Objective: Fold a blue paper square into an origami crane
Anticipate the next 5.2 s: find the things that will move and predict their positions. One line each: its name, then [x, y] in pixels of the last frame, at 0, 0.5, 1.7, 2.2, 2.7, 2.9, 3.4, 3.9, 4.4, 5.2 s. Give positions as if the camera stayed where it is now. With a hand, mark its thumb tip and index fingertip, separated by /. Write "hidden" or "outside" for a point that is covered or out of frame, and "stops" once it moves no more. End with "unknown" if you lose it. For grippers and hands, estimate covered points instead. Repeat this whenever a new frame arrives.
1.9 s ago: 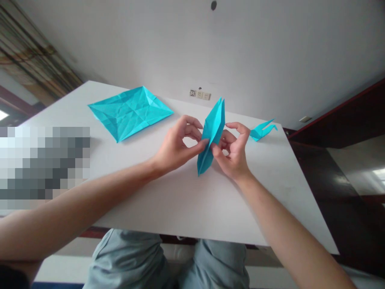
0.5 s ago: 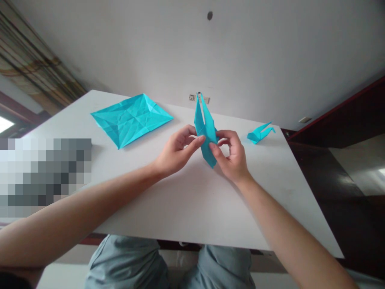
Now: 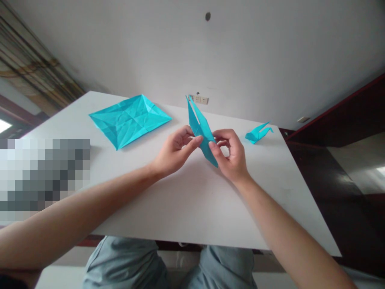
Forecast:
partly folded blue origami paper: [205, 136] [201, 136] [203, 140] [207, 142] [208, 147] [209, 147] [204, 150] [210, 143] [202, 144] [205, 135]
left hand: [207, 138]/[201, 139] [209, 146]/[206, 140] [212, 148]/[206, 147] [206, 141]/[202, 135] [207, 147]/[206, 135] [205, 146]/[207, 135] [208, 146]/[203, 138] [211, 154]/[201, 146] [209, 145]/[203, 135] [204, 140]/[197, 126]
right hand: [208, 143]/[210, 137] [208, 148]/[204, 145] [202, 150]/[212, 158] [210, 139]/[216, 136] [212, 144]/[209, 135] [215, 145]/[209, 135] [209, 148]/[207, 137] [207, 141]/[214, 144] [202, 150]/[206, 136] [210, 148]/[207, 150]

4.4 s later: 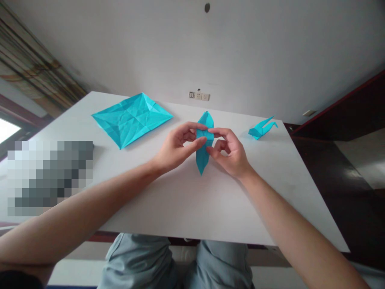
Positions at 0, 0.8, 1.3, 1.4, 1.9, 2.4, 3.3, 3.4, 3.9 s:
partly folded blue origami paper: [205, 141] [207, 131] [209, 134] [208, 133] [209, 145] [204, 151] [200, 156] [201, 157] [205, 161]
left hand: [211, 141]/[205, 131] [206, 137]/[198, 123] [206, 130]/[202, 137] [208, 134]/[202, 138] [215, 148]/[204, 142] [211, 148]/[202, 150] [212, 140]/[203, 143] [214, 139]/[204, 143] [209, 132]/[200, 136]
right hand: [205, 147]/[208, 133] [213, 145]/[210, 147] [213, 138]/[216, 134] [214, 138]/[215, 136] [214, 140]/[217, 137] [217, 138]/[219, 123] [205, 149]/[212, 131] [201, 153]/[210, 139] [202, 155]/[215, 156]

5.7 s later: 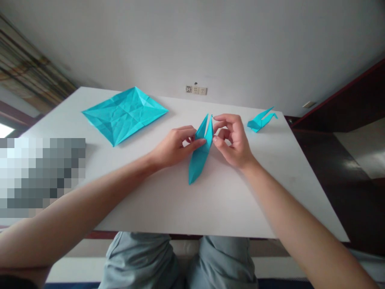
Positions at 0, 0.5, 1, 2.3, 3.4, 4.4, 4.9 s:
left hand: [204, 141]/[192, 148] [206, 144]/[195, 149] [208, 140]/[196, 152] [207, 144]/[191, 152] [205, 146]/[191, 153] [206, 145]/[192, 153] [205, 149]/[193, 153]
right hand: [212, 138]/[213, 123] [206, 143]/[212, 124] [206, 148]/[207, 133] [201, 149]/[210, 146] [207, 146]/[206, 144] [205, 147]/[209, 143] [206, 145]/[210, 142]

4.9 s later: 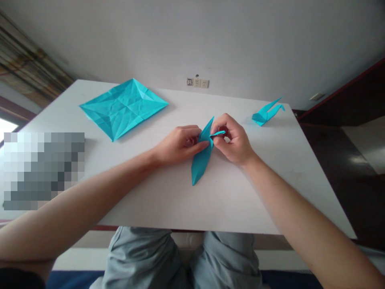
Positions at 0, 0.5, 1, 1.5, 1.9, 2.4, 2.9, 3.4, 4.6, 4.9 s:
left hand: [206, 143]/[194, 147] [207, 139]/[195, 144] [210, 132]/[192, 144] [207, 134]/[191, 145] [205, 135]/[192, 145] [205, 133]/[193, 145] [205, 134]/[192, 144] [208, 125]/[189, 140] [202, 128]/[203, 112] [205, 125]/[208, 116]
right hand: [207, 139]/[212, 136] [210, 134]/[213, 134] [202, 138]/[209, 126] [202, 139]/[211, 116] [203, 137]/[206, 132] [203, 137]/[211, 133] [208, 131]/[210, 128] [214, 124]/[210, 110] [204, 134]/[213, 135] [198, 140]/[211, 139]

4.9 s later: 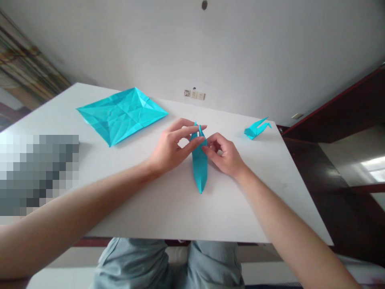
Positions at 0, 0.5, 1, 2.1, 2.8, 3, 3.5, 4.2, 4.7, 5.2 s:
partly folded blue origami paper: [200, 157] [195, 160] [193, 159] [192, 159] [192, 159] [191, 160] [191, 162] stops
left hand: [202, 137]/[206, 129] [205, 146]/[208, 138] [203, 138]/[208, 140] [206, 137]/[204, 147] [208, 138]/[201, 150] [207, 139]/[201, 151] [209, 141]/[204, 152] [209, 142]/[203, 154] stops
right hand: [196, 150]/[207, 150] [198, 152]/[206, 154] [194, 156]/[207, 155] [196, 154]/[198, 140] [195, 155]/[200, 151] [194, 156]/[198, 151] [193, 159]/[192, 149] [193, 158]/[195, 152] [192, 159]/[194, 152] [193, 160]/[192, 149]

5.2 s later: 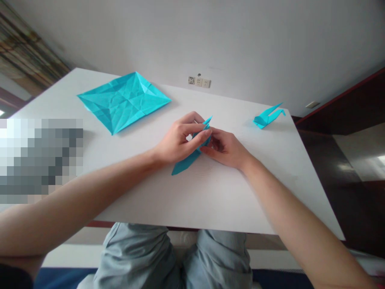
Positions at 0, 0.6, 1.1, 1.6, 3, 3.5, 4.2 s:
right hand: [198, 149]/[197, 138] [198, 150]/[198, 141] [199, 149]/[199, 143] [199, 149]/[202, 146] [198, 150]/[204, 152] stops

